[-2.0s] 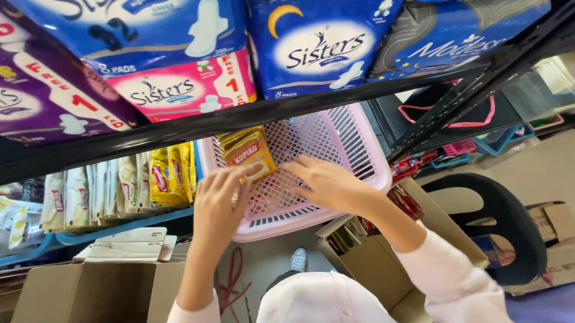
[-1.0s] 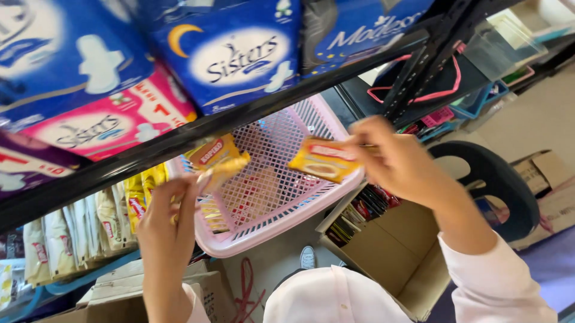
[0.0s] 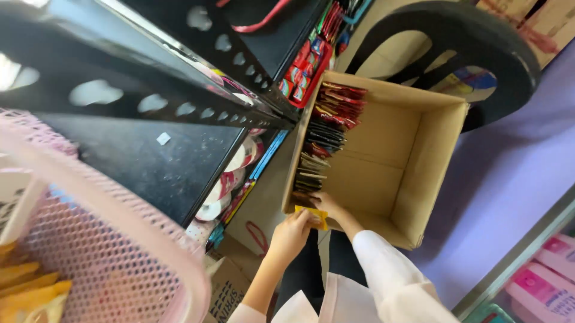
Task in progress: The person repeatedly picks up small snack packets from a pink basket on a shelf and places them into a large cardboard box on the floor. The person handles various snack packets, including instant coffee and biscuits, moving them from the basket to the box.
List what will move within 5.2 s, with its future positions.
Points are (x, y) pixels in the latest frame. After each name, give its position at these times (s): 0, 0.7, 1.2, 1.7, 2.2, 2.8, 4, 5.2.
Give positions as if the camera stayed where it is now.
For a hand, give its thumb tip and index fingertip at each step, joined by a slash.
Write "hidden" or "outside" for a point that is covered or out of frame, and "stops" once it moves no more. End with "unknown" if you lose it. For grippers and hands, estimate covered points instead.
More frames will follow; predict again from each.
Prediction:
yellow Kopiko sachet: (321, 191) (307, 182) (302, 175) hidden hidden hidden hidden hidden
yellow Kopiko sachet: (312, 217) (308, 189) (304, 184) (307, 178) (303, 185) hidden hidden hidden
yellow Kopiko sachet: (34, 305) (34, 305) (34, 305) (34, 305) (34, 305) (34, 305) (34, 305) outside
left hand: (309, 226)/(310, 220) (299, 187)/(301, 179) (296, 187)/(297, 180) (299, 182)/(297, 164) (294, 172)/(298, 165) (305, 175)/(304, 153) (249, 304)/(251, 292) outside
right hand: (310, 199)/(308, 194) (308, 180)/(315, 169) (314, 173)/(311, 169) (319, 172)/(313, 180) (304, 182)/(299, 181) (310, 175)/(298, 178) (287, 229)/(278, 223) outside

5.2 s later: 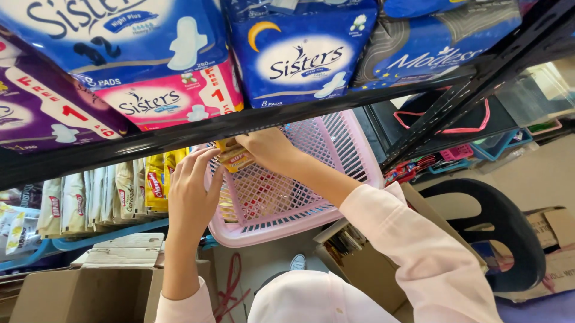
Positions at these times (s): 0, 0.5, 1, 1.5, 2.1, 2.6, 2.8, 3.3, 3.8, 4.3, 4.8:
yellow Kopiko sachet: (235, 157) (340, 236) (398, 280) (364, 260) hidden hidden hidden hidden hidden hidden hidden
yellow Kopiko sachet: hidden (354, 237) (412, 282) (348, 233) (372, 227) (407, 244) (406, 245) (402, 240) (398, 239) (402, 238) (402, 230)
yellow Kopiko sachet: hidden (347, 234) (410, 275) (340, 231) (365, 227) (364, 228) (332, 235) (330, 228) (328, 224) (334, 225) (340, 225)
left hand: (223, 169)/(217, 151) (321, 251)/(326, 209) (385, 268)/(392, 265) (334, 235)/(333, 232) (357, 233)/(352, 226) (370, 248)/(377, 244) (344, 252)/(343, 251) (341, 244)/(343, 241) (337, 241)/(344, 239) (347, 229)/(354, 223) (355, 238)/(356, 236)
right hand: (244, 145)/(236, 134) (376, 229)/(365, 216) (416, 263)/(405, 251) (373, 256)/(369, 253) (346, 249)/(343, 244) (402, 253)/(401, 250) (402, 253)/(400, 251) (398, 248)/(396, 248) (395, 247)/(393, 248) (398, 246)/(394, 246) (400, 238)/(397, 242)

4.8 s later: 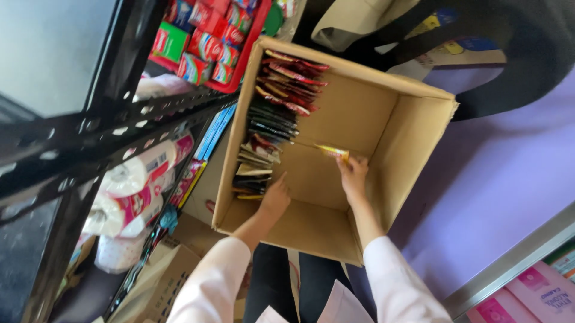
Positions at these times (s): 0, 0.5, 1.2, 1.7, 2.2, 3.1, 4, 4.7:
yellow Kopiko sachet: (332, 153) (332, 83) (348, 118) stops
orange-yellow coffee sachet: outside outside outside outside outside outside outside (367, 149)
yellow coffee sachet: hidden hidden hidden hidden hidden outside outside (331, 216)
left hand: (281, 200)/(284, 191) (310, 168)/(310, 154) (297, 207)/(301, 199) outside unknown
right hand: (339, 158)/(341, 161) (337, 88)/(338, 92) (320, 190)/(316, 186) (244, 294)/(232, 281) unknown

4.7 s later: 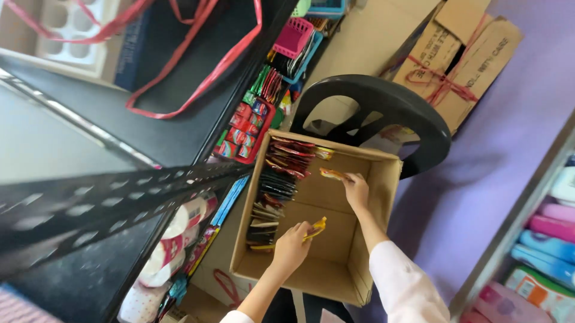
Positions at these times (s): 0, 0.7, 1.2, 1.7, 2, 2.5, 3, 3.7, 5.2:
orange-yellow coffee sachet: (335, 175) (319, 152) (316, 154) (320, 150) (320, 150) hidden hidden hidden hidden
yellow coffee sachet: (315, 229) (314, 165) (313, 149) (319, 156) (319, 156) hidden hidden hidden hidden
left hand: (310, 238)/(308, 231) (309, 164)/(313, 154) (307, 154)/(309, 139) (310, 213)/(307, 198) (267, 254)/(264, 240) outside outside outside outside
right hand: (342, 177)/(344, 173) (327, 155)/(329, 145) (312, 161)/(317, 153) (320, 187)/(318, 183) (279, 216)/(274, 212) (171, 319)/(161, 308) outside outside outside

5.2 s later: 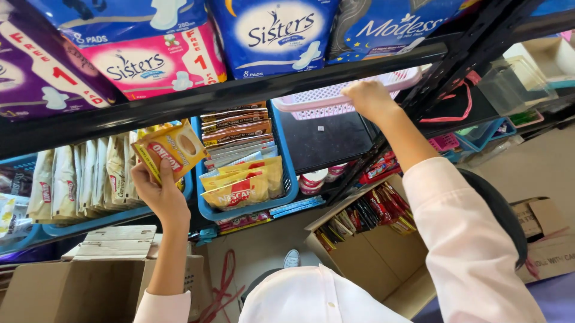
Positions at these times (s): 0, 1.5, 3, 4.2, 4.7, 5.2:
pink plastic basket: (341, 96) (367, 105) stops
bunch of yellow Kopiko sachets: (171, 151) (397, 223) (397, 206) (407, 215) stops
left hand: (164, 161)/(156, 165) (376, 227)/(369, 220) (387, 212)/(396, 209) (389, 220)/(394, 215) (381, 226)/(386, 220) (360, 226)/(367, 216)
right hand: (353, 94)/(342, 92) (414, 232)/(414, 225) (379, 221)/(388, 219) (373, 229)/(389, 232) (382, 229)/(378, 227) (378, 198)/(371, 193)

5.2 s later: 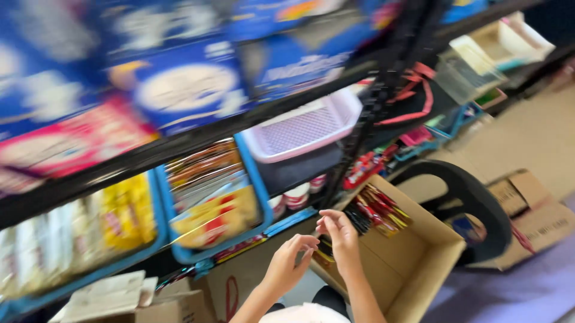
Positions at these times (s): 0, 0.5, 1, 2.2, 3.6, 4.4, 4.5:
yellow Nescafe packet: (216, 230) (168, 263) (163, 264) (303, 243) (388, 215) (388, 200) (386, 200)
yellow Nescafe packet: (211, 218) (211, 218) (211, 218) (225, 228) (382, 241) (379, 208) (379, 206)
left hand: (310, 253)/(314, 242) (199, 257)/(198, 252) (176, 249)/(177, 241) (227, 227)/(229, 218) (370, 249)/(375, 247) (366, 212)/(371, 207) (365, 209)/(371, 203)
right hand: (327, 218)/(321, 213) (236, 234)/(232, 223) (229, 233)/(226, 225) (341, 231)/(339, 224) (384, 232)/(381, 226) (387, 226)/(385, 215) (384, 226)/(383, 215)

